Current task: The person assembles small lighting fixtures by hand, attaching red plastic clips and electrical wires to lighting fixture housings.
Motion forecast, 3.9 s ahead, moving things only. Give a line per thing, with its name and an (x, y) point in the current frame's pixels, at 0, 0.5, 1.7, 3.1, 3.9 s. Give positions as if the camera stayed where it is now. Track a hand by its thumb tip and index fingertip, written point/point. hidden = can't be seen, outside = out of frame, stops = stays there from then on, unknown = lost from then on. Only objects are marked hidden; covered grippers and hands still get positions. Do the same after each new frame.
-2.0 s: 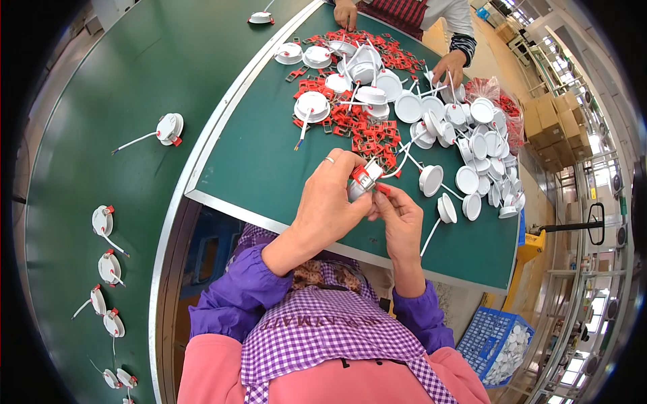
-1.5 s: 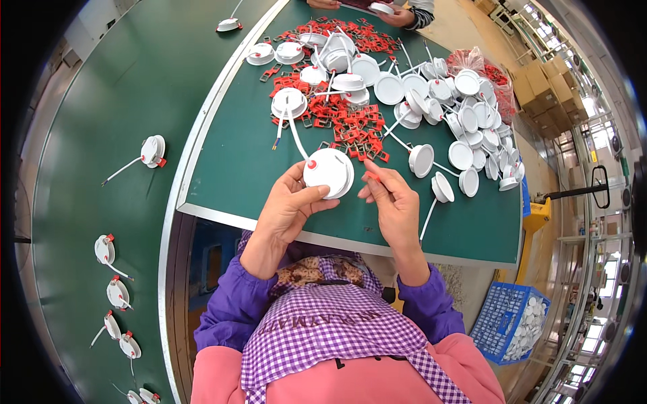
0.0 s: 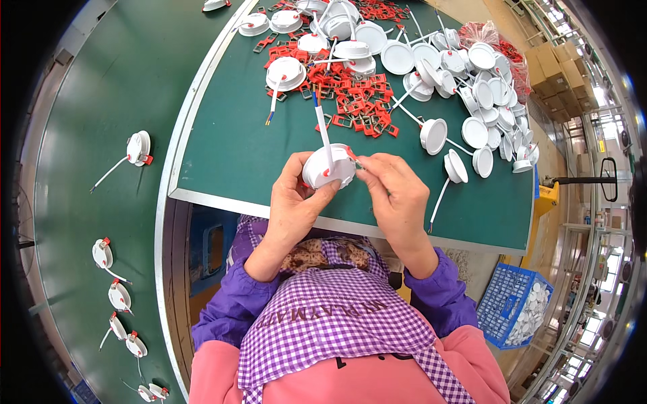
white round light housing with wire: (330, 168) (323, 171) (302, 167) (267, 109) (148, 125)
red spring clip: (352, 156) (344, 157) (329, 160) (290, 118) (157, 109)
left hand: (338, 184)/(327, 158) (337, 181)/(327, 159) (318, 189)/(312, 165) (289, 137)/(285, 116) (153, 117)/(146, 120)
right hand: (363, 174)/(365, 158) (353, 177)/(350, 164) (331, 179)/(342, 152) (321, 128)/(312, 109) (332, 121)/(335, 112)

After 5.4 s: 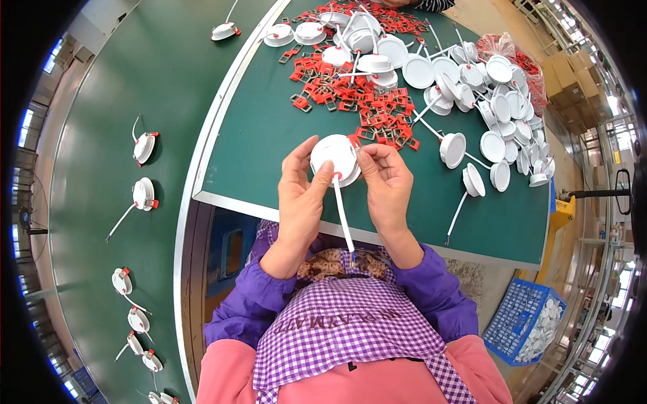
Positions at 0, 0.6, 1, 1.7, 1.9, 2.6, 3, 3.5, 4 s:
white round light housing with wire: (336, 160) (326, 175) (326, 173) (330, 170) (331, 170) (335, 178) (310, 181) (318, 165) (318, 165)
red spring clip: (355, 141) (353, 160) (355, 154) (346, 155) (347, 155) (358, 159) (311, 162) (300, 168) (290, 174)
red spring clip: hidden hidden hidden hidden hidden (366, 123) (366, 123) (371, 116) (340, 150)
left hand: (330, 161)/(315, 139) (335, 182)/(322, 159) (338, 182)/(323, 159) (339, 179)/(327, 157) (340, 178)/(329, 157) (342, 191)/(335, 166) (322, 189)/(314, 162) (303, 162)/(308, 152) (322, 169)/(312, 152)
right hand: (363, 154)/(363, 149) (363, 173)/(362, 162) (365, 168)/(367, 155) (359, 174)/(357, 161) (358, 175)/(356, 162) (359, 176)/(365, 150) (367, 139)/(368, 133) (374, 130)/(377, 128) (348, 160)/(345, 155)

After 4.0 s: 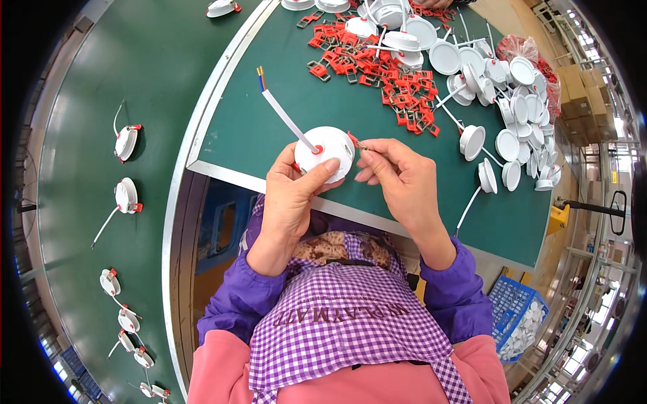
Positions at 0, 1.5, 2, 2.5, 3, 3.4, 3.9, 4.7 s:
white round light housing with wire: (325, 155) (292, 141) (143, 131) (156, 126) stops
red spring clip: (356, 141) (319, 123) (155, 118) (174, 115) stops
red spring clip: hidden hidden hidden (405, 105) (413, 108) (419, 106) (466, 107) (559, 159)
white round light housing with wire: (401, 41) (401, 41) (401, 41) (401, 41) (401, 41) (421, 33) (341, 104) (355, 100)
white round light housing with wire: hidden hidden hidden hidden hidden (423, 2) (345, 74) (374, 65)
left hand: (335, 162)/(321, 140) (296, 153)/(284, 132) (141, 131)/(127, 130) (347, 53)/(358, 20) (395, 39)/(427, 21) (422, 28)/(434, 18) (314, 85)/(341, 53) (419, 206)/(454, 154)
right hand: (366, 154)/(361, 148) (353, 161)/(357, 137) (406, 102)/(405, 86) (404, 114)/(411, 109) (411, 119)/(416, 114) (416, 118)/(422, 113) (462, 120)/(467, 116) (563, 162)/(560, 156)

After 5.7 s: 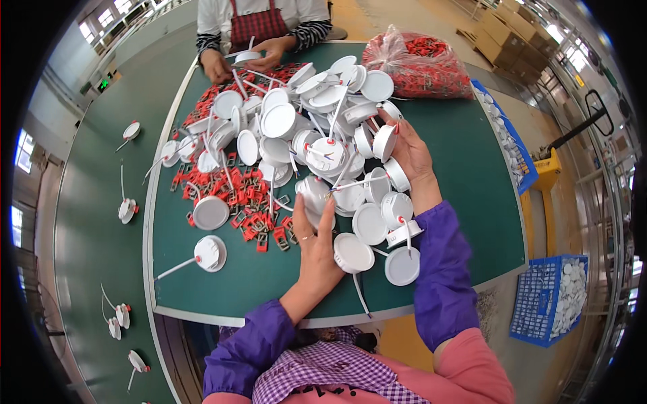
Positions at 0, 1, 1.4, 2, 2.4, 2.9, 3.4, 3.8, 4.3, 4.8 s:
white round light housing with wire: (402, 266) (305, 294) (305, 294) (305, 294) (323, 300) (312, 280) (306, 262) (234, 227) (233, 228) (186, 229)
red spring clip: (395, 127) (267, 93) (217, 110) (250, 162) (279, 203) (319, 256) (326, 238) (240, 199) (269, 197) (267, 220)
heap of white light housings: (334, 141) (284, 130) (268, 129) (289, 111) stops
white round light housing with wire: (211, 213) (211, 213) (211, 213) (211, 213) (211, 213) (211, 213) (279, 185) (191, 178) (174, 182) (174, 182)
white round light housing with wire: (353, 252) (284, 225) (240, 234) (240, 234) (240, 234) (240, 234) (295, 197) (210, 178) (207, 187) (207, 187)
left hand: (355, 247)/(330, 200) (286, 147)/(241, 115) (194, 148)/(181, 148) (227, 152)/(230, 154) (237, 137)/(230, 148) (272, 251)/(264, 185) (289, 212)/(282, 195) (207, 194)/(195, 187) (239, 245)/(218, 219) (190, 238)/(181, 226)
right hand: (403, 122)/(392, 124) (272, 82)/(259, 87) (211, 108)/(212, 111) (230, 114)/(237, 107) (319, 312)/(320, 308) (320, 260)/(324, 258) (317, 236)/(324, 237) (235, 202)/(240, 200) (268, 201)/(269, 201) (266, 229)/(266, 222)

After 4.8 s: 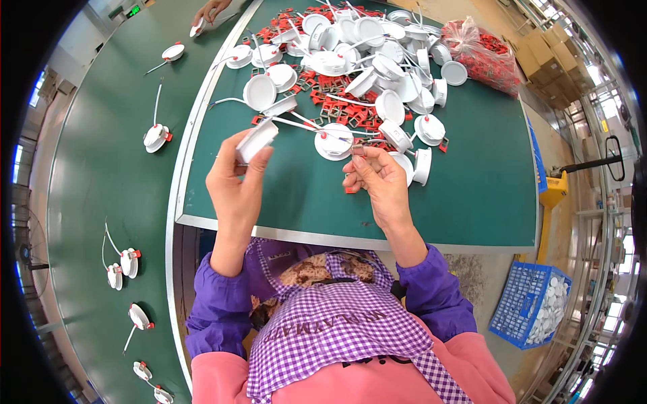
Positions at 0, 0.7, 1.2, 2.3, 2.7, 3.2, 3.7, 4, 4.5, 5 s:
white round light housing with wire: (257, 141) (303, 181) (315, 187) (308, 179) (306, 175) (302, 170) (302, 165) (297, 162) (296, 162) (298, 156)
red spring clip: (357, 150) (349, 144) (337, 159) (324, 165) (321, 161) (316, 156) (311, 146) (308, 146) stops
left hand: (269, 150)/(255, 136) (292, 176)/(298, 178) (313, 184)/(314, 182) (313, 184)/(305, 179) (311, 183)/(303, 177) (307, 178)/(299, 160) (307, 173)/(299, 157) (300, 169)/(293, 154) (301, 168)/(292, 155) (302, 162)/(296, 149)
right hand: (357, 158)/(353, 153) (348, 155)/(347, 138) (346, 157)/(348, 149) (332, 178)/(332, 169) (330, 175)/(329, 166) (326, 172)/(323, 160) (325, 166)/(318, 151) (327, 164)/(317, 149) (325, 161)/(317, 147) (325, 161)/(314, 143)

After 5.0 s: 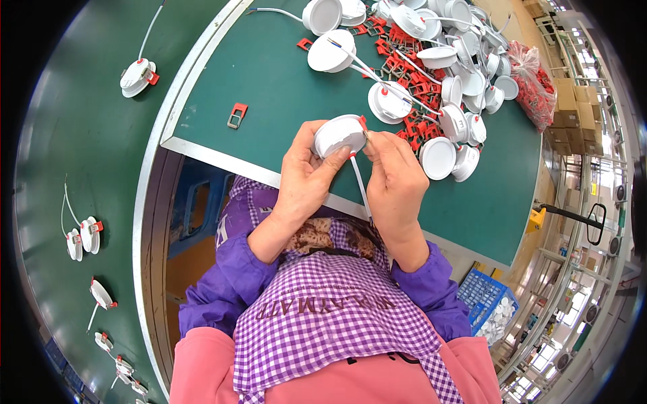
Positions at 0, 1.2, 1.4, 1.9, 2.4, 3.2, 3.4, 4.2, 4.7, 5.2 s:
white round light housing with wire: (340, 136) (294, 131) (215, 145) (236, 144) (325, 142) (332, 124) (330, 119) (332, 115) (329, 110) (328, 105)
red spring clip: (363, 125) (327, 113) (215, 111) (225, 118) (309, 116) (300, 131) (298, 127) (303, 125) (302, 123) (302, 118)
red spring clip: (238, 115) (238, 115) (238, 115) (276, 93) (351, 95) (371, 105) (370, 109) (365, 105) (357, 98) (355, 91)
left hand: (347, 148)/(341, 127) (303, 141)/(291, 117) (207, 146)/(197, 125) (212, 135)/(219, 123) (333, 136)/(306, 112) (337, 128)/(322, 113) (336, 129)/(318, 121) (346, 126)/(329, 111) (343, 121)/(327, 107) (342, 119)/(330, 104)
right hand: (375, 155)/(373, 132) (375, 112)/(371, 111) (289, 98)/(282, 89) (284, 108)/(281, 94) (349, 96)/(356, 91) (374, 108)/(371, 102) (369, 115)/(366, 109) (372, 117)/(370, 111) (365, 115)/(364, 106) (360, 115)/(361, 103)

